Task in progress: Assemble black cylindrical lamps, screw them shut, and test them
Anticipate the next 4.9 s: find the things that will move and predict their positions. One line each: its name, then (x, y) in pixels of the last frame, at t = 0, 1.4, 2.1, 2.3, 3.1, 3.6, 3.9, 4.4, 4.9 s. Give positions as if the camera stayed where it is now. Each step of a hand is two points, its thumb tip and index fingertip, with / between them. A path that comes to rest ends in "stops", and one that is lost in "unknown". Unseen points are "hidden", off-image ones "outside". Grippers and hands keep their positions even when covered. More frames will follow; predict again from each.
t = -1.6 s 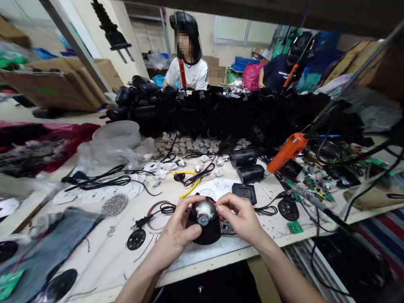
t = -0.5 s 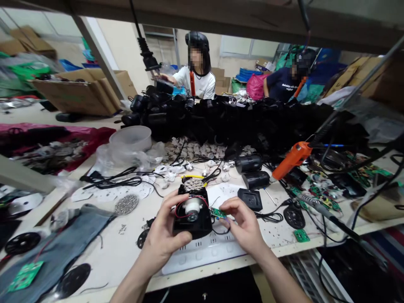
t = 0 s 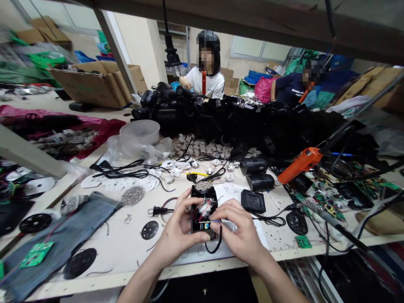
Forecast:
open black lamp housing with electronics: (203, 210) hidden (179, 192) (179, 192) (183, 183) (189, 186) (190, 188) (193, 209) (193, 211)
black power cord with plug: (214, 245) (210, 214) (194, 215) (194, 215) (203, 229) (201, 223) (201, 230) (200, 251) (197, 255)
right hand: (214, 222)/(210, 224) (213, 205)/(212, 207) (203, 205)/(193, 197) (205, 203)/(196, 198) (200, 199)/(198, 198) (201, 203)/(198, 197) (204, 208)/(203, 211) (195, 217)/(191, 221) (198, 216)/(196, 221)

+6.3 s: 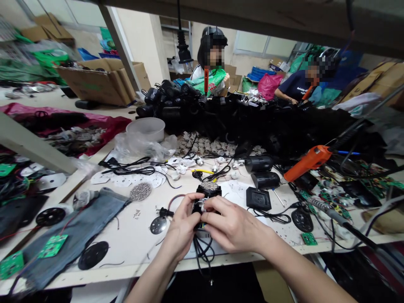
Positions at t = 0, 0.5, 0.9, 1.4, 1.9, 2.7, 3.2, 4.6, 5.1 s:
open black lamp housing with electronics: (203, 207) (204, 201) (207, 202) (185, 181) (167, 161) outside (286, 292) hidden hidden
black power cord with plug: (203, 248) (203, 250) (205, 254) (182, 238) (149, 230) (302, 270) (275, 248) hidden hidden
left hand: (202, 217)/(203, 197) (199, 204)/(201, 190) (203, 193)/(201, 196) (183, 169)/(175, 176) (151, 139)/(163, 147) (308, 302)/(290, 271) (285, 262)/(288, 274) unknown
right hand: (207, 226)/(204, 226) (209, 222)/(201, 219) (220, 211)/(213, 210) (218, 217)/(211, 214) (159, 221)/(162, 226) (295, 240)/(290, 236) (274, 225)/(264, 227) unknown

